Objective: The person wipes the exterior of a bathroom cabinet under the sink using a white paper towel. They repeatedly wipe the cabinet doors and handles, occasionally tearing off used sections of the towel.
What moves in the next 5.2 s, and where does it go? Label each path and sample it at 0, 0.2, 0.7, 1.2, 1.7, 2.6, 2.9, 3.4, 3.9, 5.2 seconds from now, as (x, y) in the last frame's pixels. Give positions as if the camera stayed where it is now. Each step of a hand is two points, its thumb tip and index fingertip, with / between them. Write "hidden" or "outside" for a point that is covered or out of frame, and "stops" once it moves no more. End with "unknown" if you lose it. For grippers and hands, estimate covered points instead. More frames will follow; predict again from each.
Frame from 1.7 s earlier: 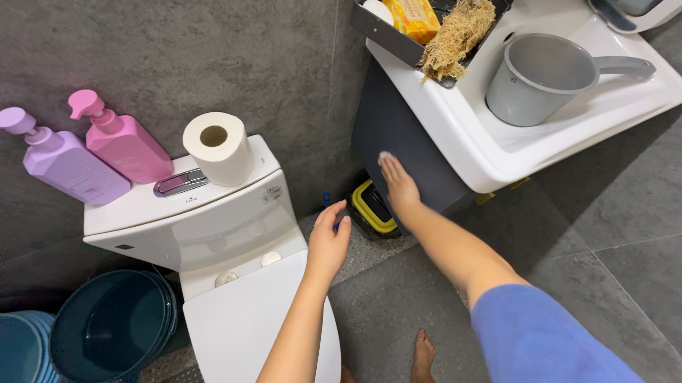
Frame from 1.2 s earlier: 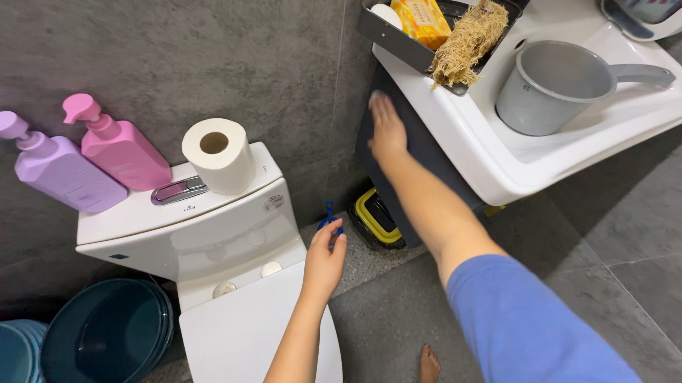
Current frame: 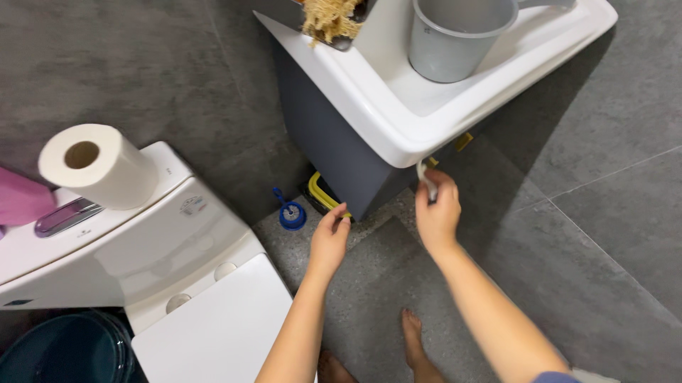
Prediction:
small crumpled white tissue: (425, 178) (407, 173) (377, 198) (403, 179) (423, 164) (347, 211) (354, 193) hidden hidden hidden
toilet paper roll: (98, 167) (98, 167) (98, 167) (98, 167) (98, 167) (98, 167) (98, 167) (98, 167) (98, 167) (95, 219)
left hand: (347, 219)/(344, 203) (353, 222)/(347, 192) (350, 224)/(348, 202) (356, 223)/(350, 198) (362, 223)/(353, 199) (292, 249)/(288, 237) (295, 242)/(291, 232) (291, 236)/(287, 229) (214, 210)/(222, 206) outside
right hand: (416, 187)/(422, 179) (399, 184)/(407, 177) (375, 211)/(382, 204) (400, 193)/(406, 187) (418, 174)/(423, 169) (351, 208)/(352, 205) (356, 196)/(358, 193) (343, 206)/(348, 198) (261, 207)/(262, 203) (204, 209)/(165, 205)

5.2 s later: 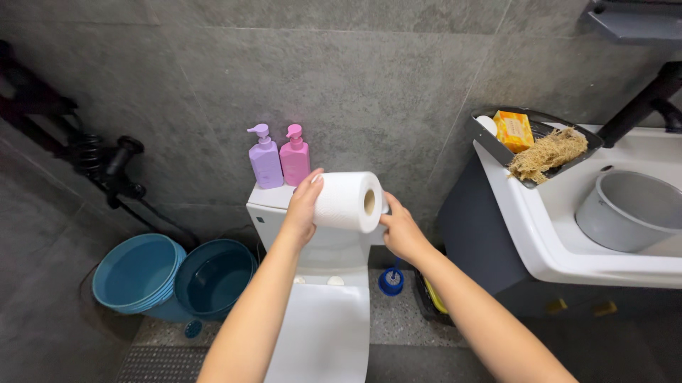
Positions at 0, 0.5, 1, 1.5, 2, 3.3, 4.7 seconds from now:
toilet paper roll: (347, 201) (350, 254) (357, 199) (354, 174) (363, 172) stops
folded white paper sheet: hidden (390, 209) (445, 206) (444, 217) (435, 230) (486, 197) (486, 198)
left hand: (319, 179)/(323, 170) (363, 225)/(362, 212) (369, 217)/(370, 190) (378, 190)/(374, 168) (435, 213)/(440, 211) (495, 204)/(489, 196) (498, 203)/(495, 190)
right hand: (389, 230)/(374, 215) (420, 204)/(401, 195) (459, 204)/(463, 195) (462, 212)/(454, 210) (449, 216)/(445, 214) (551, 220)/(563, 212) (551, 225)/(556, 215)

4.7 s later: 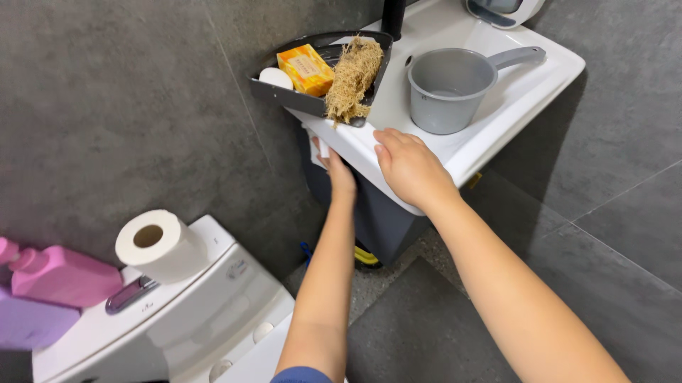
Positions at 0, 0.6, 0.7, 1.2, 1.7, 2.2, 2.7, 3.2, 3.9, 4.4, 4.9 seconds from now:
folded white paper sheet: (319, 150) (316, 198) (329, 197) (322, 195) (379, 209) (376, 202) (296, 139) (310, 201) (385, 226) (343, 151) (293, 116)
left hand: (330, 148)/(320, 137) (324, 198)/(339, 193) (340, 200)/(345, 194) (331, 197)/(343, 189) (397, 225)/(375, 209) (388, 214)/(371, 195) (303, 137)/(302, 127) (311, 200)/(327, 194) (399, 239)/(383, 220) (358, 165)/(340, 145) (303, 116)/(309, 111)
right hand: (381, 148)/(378, 134) (377, 146)/(374, 133) (376, 145)/(373, 132) (378, 141)/(374, 129) (376, 144)/(373, 133) (379, 145)/(375, 133) (380, 151)/(378, 136) (373, 148)/(370, 134) (373, 144)/(370, 132) (393, 127)/(386, 130) (401, 123)/(391, 129)

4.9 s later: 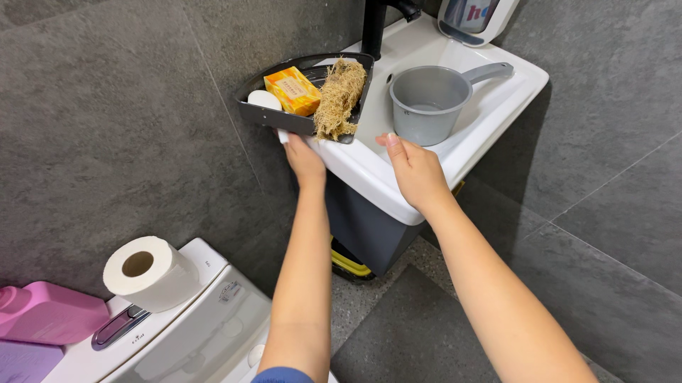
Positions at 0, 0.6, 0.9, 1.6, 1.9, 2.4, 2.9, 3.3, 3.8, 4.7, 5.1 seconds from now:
folded white paper sheet: (283, 135) (388, 205) (430, 266) (456, 284) (485, 222) (428, 185) (447, 195) (475, 148) (523, 90) (422, 226) (446, 189)
left hand: (294, 135)/(299, 129) (424, 232)/(402, 201) (430, 272)/(431, 245) (429, 305)/(450, 293) (402, 273)/(417, 242) (437, 199)/(446, 175) (436, 185)/(447, 158) (442, 183)/(443, 163) (448, 179)/(445, 150) (436, 192)/(432, 155) (440, 196)/(432, 162)
right hand: (390, 137)/(380, 142) (448, 126)/(413, 127) (453, 125)/(423, 126) (470, 259)/(452, 250) (489, 229)/(487, 206) (424, 192)/(443, 174) (431, 205)/(433, 201) (465, 170)/(471, 155) (520, 103)/(529, 83) (418, 240)/(417, 223) (417, 204)/(429, 186)

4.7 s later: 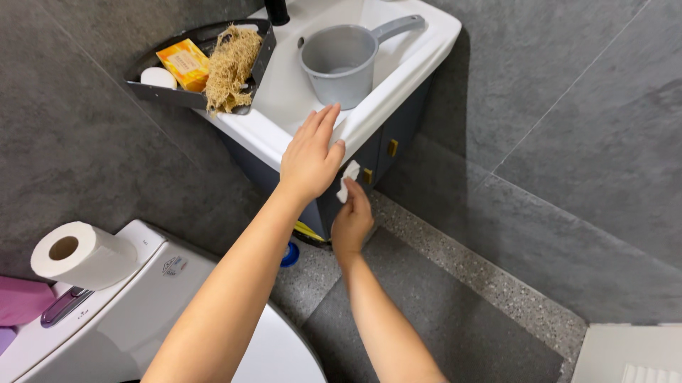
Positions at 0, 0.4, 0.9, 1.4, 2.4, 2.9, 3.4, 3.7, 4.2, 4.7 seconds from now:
folded white paper sheet: (348, 180) (369, 141) (433, 75) (415, 132) (413, 101) (398, 127) (384, 151) (382, 161) (382, 172) (394, 163)
left hand: (340, 144)/(336, 107) (347, 148)/(339, 114) (375, 117)/(379, 85) (400, 84)/(410, 55) (400, 84)/(409, 57) (408, 122)/(419, 98) (375, 195)/(374, 169) (369, 203)/(369, 177) (368, 207)/(371, 180) (370, 200)/(371, 175)
right hand: (346, 194)/(343, 177) (341, 159)/(354, 140) (416, 89)/(422, 69) (417, 124)/(410, 122) (402, 120)/(405, 108) (381, 163)/(380, 161) (381, 166)/(383, 147) (383, 161)/(376, 159) (386, 174)/(382, 167) (406, 153)/(395, 150)

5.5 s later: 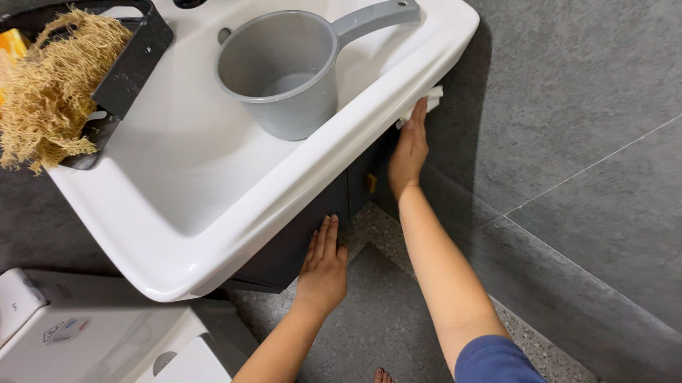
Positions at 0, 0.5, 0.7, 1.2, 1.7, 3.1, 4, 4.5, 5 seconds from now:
folded white paper sheet: (424, 105) (364, 205) (355, 210) (344, 191) (354, 183) (324, 238) (335, 231) (321, 226) (338, 225)
left hand: (340, 260)/(340, 251) (338, 260)/(337, 256) (341, 257)/(343, 244) (318, 290)/(326, 266) (262, 308)/(245, 282) (268, 314)/(251, 270) (300, 308)/(295, 284) (306, 281)/(297, 258) (298, 284)/(296, 261)
right hand: (415, 128)/(423, 108) (368, 200)/(358, 206) (354, 212)/(347, 209) (335, 211)/(337, 190) (346, 189)/(358, 168) (323, 233)/(327, 216) (333, 233)/(342, 214) (322, 224)/(319, 218) (335, 226)/(344, 204)

